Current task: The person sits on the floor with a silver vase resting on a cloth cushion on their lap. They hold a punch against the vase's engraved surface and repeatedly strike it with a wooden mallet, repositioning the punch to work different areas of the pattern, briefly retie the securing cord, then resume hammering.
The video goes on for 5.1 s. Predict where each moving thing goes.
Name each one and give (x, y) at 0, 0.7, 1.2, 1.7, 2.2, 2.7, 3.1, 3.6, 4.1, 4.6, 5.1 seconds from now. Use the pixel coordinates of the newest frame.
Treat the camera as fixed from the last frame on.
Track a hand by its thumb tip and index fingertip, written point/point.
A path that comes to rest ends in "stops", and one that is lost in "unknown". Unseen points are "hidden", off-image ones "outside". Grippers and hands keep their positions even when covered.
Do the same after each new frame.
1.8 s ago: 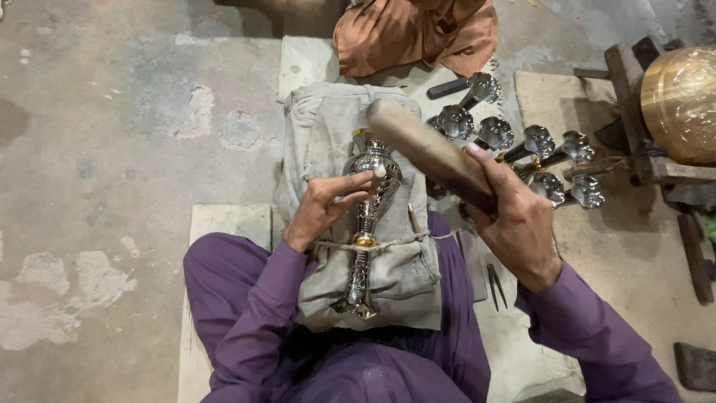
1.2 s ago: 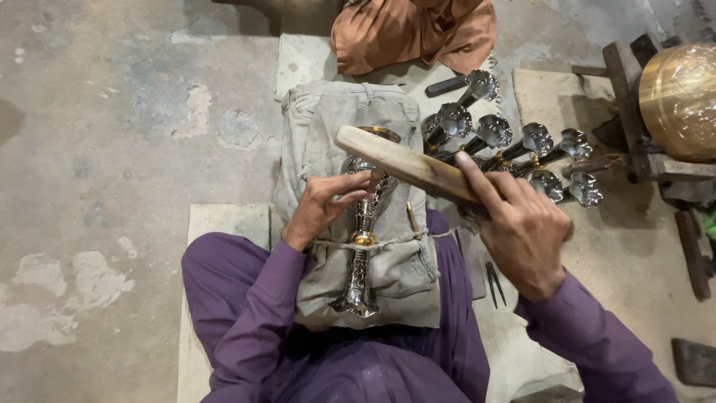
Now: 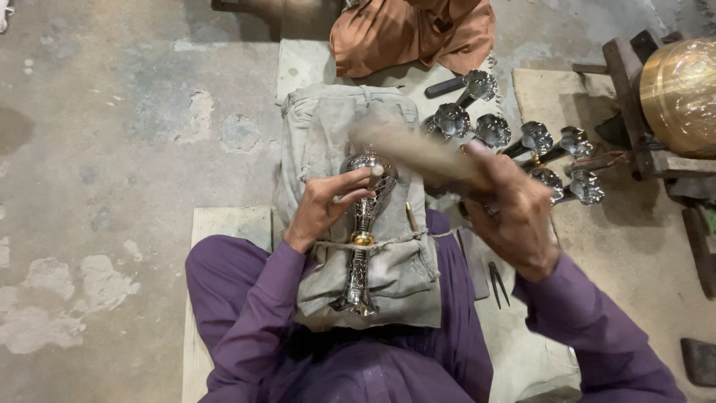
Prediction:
flat wooden mallet: (436, 160) (438, 175) (432, 164) (446, 173) (446, 175) (451, 178) (461, 188) (464, 190) (464, 202) (451, 168) (447, 173)
right hand: (462, 182)/(460, 142) (468, 206)/(453, 163) (478, 190)/(462, 146) (478, 189)/(464, 154) (487, 192)/(472, 154) (482, 195)/(485, 159) (485, 209)/(490, 169) (497, 206)/(499, 173) (493, 215)/(496, 182) (477, 213)/(480, 165) (475, 201)/(477, 158)

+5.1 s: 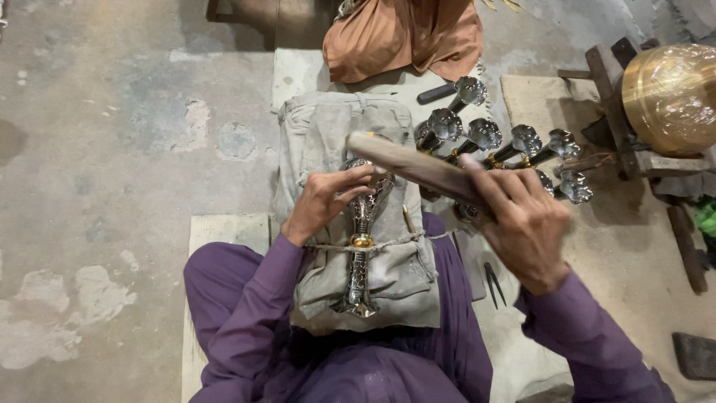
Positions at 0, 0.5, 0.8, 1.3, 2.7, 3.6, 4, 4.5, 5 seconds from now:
flat wooden mallet: (442, 176) (444, 189) (369, 277) (352, 292) (439, 203) (445, 214) (438, 217) (442, 220) (458, 227)
slim engraving punch: (376, 176) (366, 170) (276, 186) (292, 172) (394, 180) (396, 182) stops
left hand: (369, 191)/(374, 163) (360, 184)/(364, 167) (291, 201)/(274, 177) (301, 195)/(289, 158) (375, 194)/(398, 167) (376, 194)/(399, 170) (374, 194)/(398, 171) stops
right hand: (469, 203)/(471, 160) (469, 217)/(461, 177) (387, 309)/(389, 275) (381, 313)/(378, 283) (449, 246)/(467, 208) (457, 253)/(474, 218) (450, 251)/(465, 221) (457, 254)/(471, 224) (450, 252)/(478, 231)

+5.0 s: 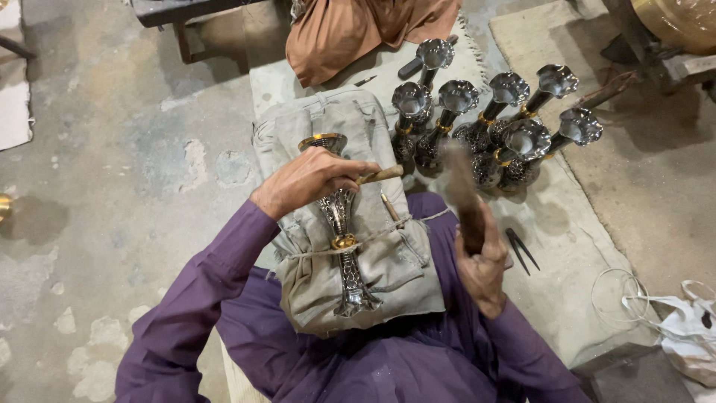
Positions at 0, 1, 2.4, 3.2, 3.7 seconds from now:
flat wooden mallet: (464, 199) (439, 206) (481, 192) (446, 203) (464, 192)
right hand: (463, 226)/(484, 199) (458, 242)/(460, 204) (453, 229)/(473, 210) (424, 258)/(442, 229) (435, 245)/(453, 218)

